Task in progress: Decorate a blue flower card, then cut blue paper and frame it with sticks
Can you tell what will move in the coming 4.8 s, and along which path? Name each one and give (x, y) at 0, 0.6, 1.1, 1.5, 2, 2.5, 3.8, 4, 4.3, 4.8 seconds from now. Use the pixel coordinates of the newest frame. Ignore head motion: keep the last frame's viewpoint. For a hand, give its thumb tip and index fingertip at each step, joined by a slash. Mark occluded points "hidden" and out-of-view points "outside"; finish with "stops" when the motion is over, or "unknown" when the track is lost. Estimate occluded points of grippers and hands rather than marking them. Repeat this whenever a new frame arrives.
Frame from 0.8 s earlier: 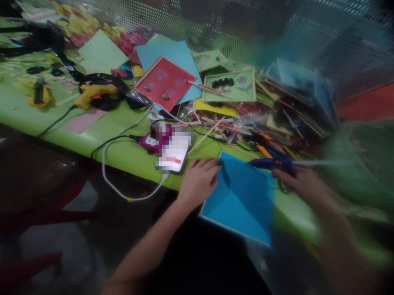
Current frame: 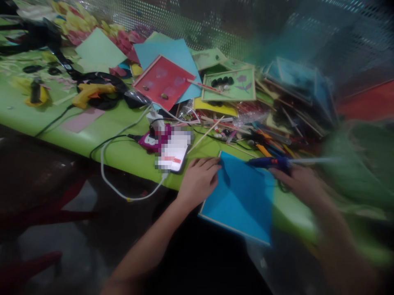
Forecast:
dark blue hot glue gun: (273, 165) (277, 166) (279, 167) (274, 165) (272, 165) (273, 165) (277, 168) (282, 170) (277, 167) (292, 172)
right hand: (269, 169)/(283, 181) (274, 171)/(285, 180) (275, 172)/(286, 181) (271, 170)/(283, 180) (270, 170)/(282, 180) (270, 170)/(283, 181) (275, 172)/(287, 183) (279, 175)/(292, 186) (274, 172)/(285, 182) (289, 176)/(288, 184)

